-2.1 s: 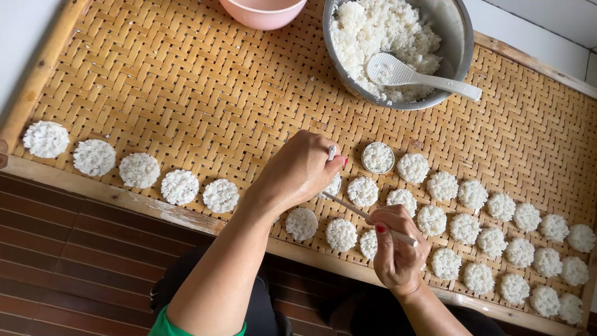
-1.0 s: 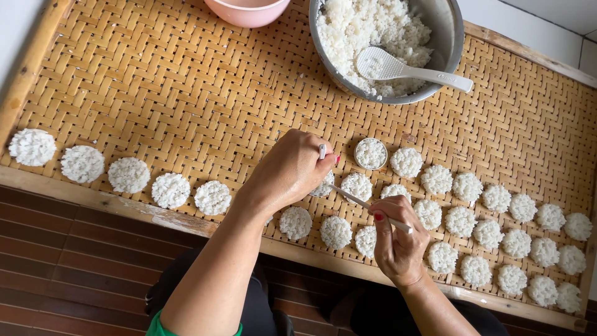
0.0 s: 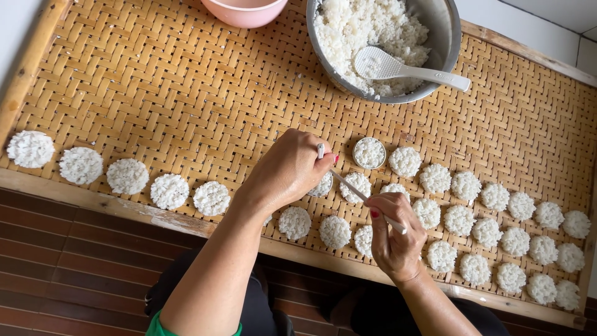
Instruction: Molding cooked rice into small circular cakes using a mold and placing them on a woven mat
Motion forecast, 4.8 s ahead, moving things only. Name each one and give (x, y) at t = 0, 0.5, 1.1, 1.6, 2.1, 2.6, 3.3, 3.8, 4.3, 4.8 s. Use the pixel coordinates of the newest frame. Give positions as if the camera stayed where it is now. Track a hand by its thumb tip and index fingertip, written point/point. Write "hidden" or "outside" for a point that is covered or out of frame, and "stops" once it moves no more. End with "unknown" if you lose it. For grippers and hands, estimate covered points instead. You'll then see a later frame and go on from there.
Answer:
white chopstick: (320, 151) (319, 145) (318, 137) (320, 130) stops
white chopstick: (368, 201) (364, 202) (375, 205) (359, 210) (356, 202) (357, 202) (347, 208) (347, 212) stops
left hand: (331, 159)/(325, 171) (331, 151)/(321, 167) (329, 141)/(318, 158) (334, 134)/(322, 149) stops
right hand: (373, 207)/(368, 205) (370, 209)/(365, 208) (386, 213)/(377, 213) (367, 217)/(362, 215) (362, 209)/(356, 207) (363, 211)/(358, 207) (350, 216)/(347, 212) (350, 221)/(347, 216) (356, 221)/(351, 222) (360, 220)/(355, 224)

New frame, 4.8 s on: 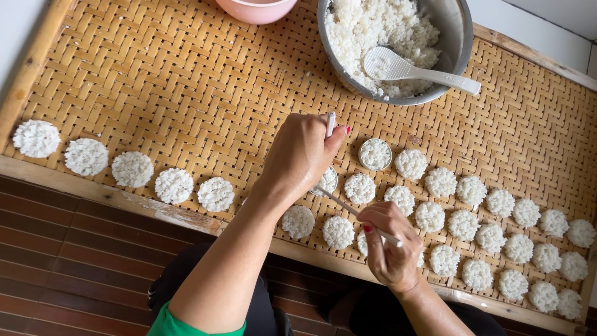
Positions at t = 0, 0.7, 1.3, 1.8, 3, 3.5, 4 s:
white chopstick: (357, 214) (362, 210) (366, 207) (364, 213) (366, 214) (373, 213) (371, 209)
right hand: (366, 220)/(361, 224) (370, 217)/(362, 218) (372, 214)/(368, 211) (373, 220)/(365, 223) (373, 219)/(367, 225) (379, 218)/(372, 218) (378, 214)/(372, 215)

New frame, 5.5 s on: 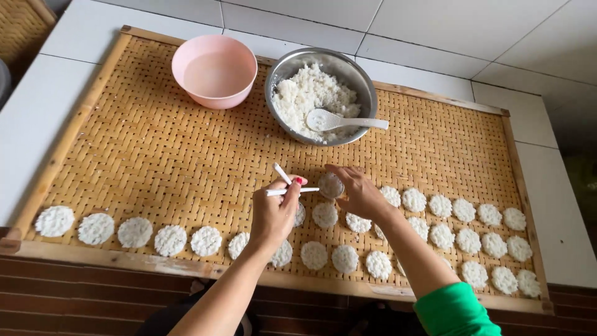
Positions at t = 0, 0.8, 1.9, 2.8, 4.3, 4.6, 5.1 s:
white chopstick: (284, 175) (304, 174) (303, 172) (264, 163) stops
white chopstick: (292, 190) (311, 187) (308, 185) (279, 174) stops
metal ring mold: (331, 186) (345, 191) (345, 187) (305, 190) stops
white plastic rice paddle: (343, 121) (343, 121) (343, 121) (343, 121) (361, 97) (353, 91) (367, 103)
left hand: (296, 182)/(305, 182) (317, 179)/(326, 178) (316, 173)/(325, 175) (289, 163)/(297, 156) stops
right hand: (340, 196)/(324, 165) (347, 205)/(337, 170) (340, 199)/(341, 166) (314, 186)/(310, 165) (385, 101)/(373, 96) (378, 91)/(366, 92) (385, 109)/(382, 112)

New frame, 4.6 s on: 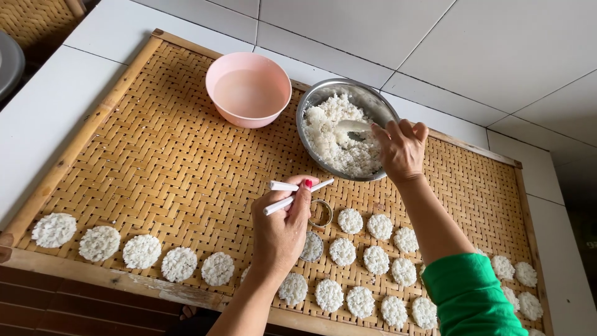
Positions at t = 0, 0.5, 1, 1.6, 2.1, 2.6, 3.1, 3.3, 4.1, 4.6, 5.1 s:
white chopstick: (285, 187) (284, 185) (285, 185) (283, 184) (277, 183) (276, 184) (276, 181) (283, 182) (289, 203) stops
white plastic rice paddle: (362, 127) (372, 139) (362, 136) (348, 131) (361, 152) (368, 163) (370, 166) (366, 164) (354, 208) (349, 207) (365, 201)
right hand: (385, 128)/(374, 128) (390, 145)/(387, 148) (377, 145)/(371, 135) (360, 142)/(356, 130) (376, 160)/(369, 150) (389, 172)/(380, 159) (388, 171)/(379, 160) (381, 173)/(374, 162) (374, 217)/(365, 205) (374, 225)/(361, 211) (383, 214)/(377, 201)

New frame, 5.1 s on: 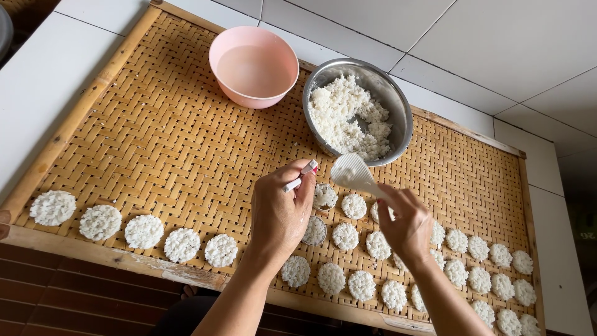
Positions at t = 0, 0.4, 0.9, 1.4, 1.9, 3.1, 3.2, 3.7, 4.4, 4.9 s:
white chopstick: (293, 185) (301, 186) (328, 205) (306, 199) (309, 200) (314, 197) (314, 198) (316, 199) (311, 194) (311, 194)
white chopstick: (309, 168) (320, 172) (349, 211) (372, 215) (367, 220) (356, 220) (356, 221) (362, 223) (360, 214) (355, 220)
white plastic rice paddle: (368, 184) (372, 141) (383, 145) stops
left hand: (307, 170)/(314, 169) (317, 176)/(324, 173) (334, 200)/(336, 203) (322, 189)/(318, 199) (323, 195)/(317, 207) (327, 194)/(323, 201) (325, 194)/(320, 203) (330, 197)/(325, 207) (329, 191)/(326, 201) (326, 193)/(317, 207)
right hand: (384, 197)/(379, 184) (388, 153)/(385, 144) (339, 217)/(332, 200) (390, 220)/(382, 217) (382, 225)/(373, 221) (364, 229)/(360, 224) (362, 230)/(360, 227) (368, 233)/(367, 225) (368, 224)/(366, 217) (362, 232)/(360, 224)

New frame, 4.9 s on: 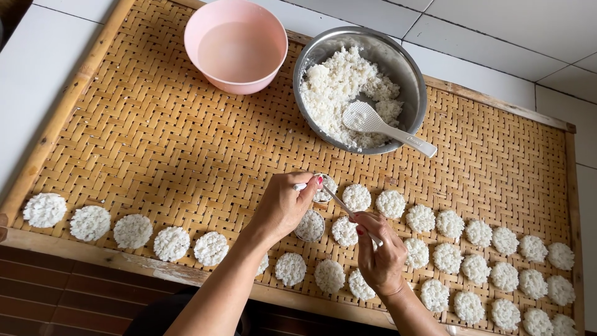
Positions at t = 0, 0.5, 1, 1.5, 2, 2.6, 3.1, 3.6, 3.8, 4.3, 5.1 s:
white chopstick: (351, 213) (351, 215) (346, 219) (345, 215) (357, 221) (363, 220) (361, 217) (352, 214) (360, 219) (354, 223) (352, 219)
right hand: (360, 225)/(356, 218) (361, 225)/(356, 221) (359, 228)/(353, 226) (355, 225)/(350, 222) (372, 230)/(364, 228) (375, 228)/(367, 228) (366, 229)/(363, 228) (356, 226)/(354, 221) (365, 231)/(363, 229) (360, 230)/(356, 232) (358, 229)/(355, 226)

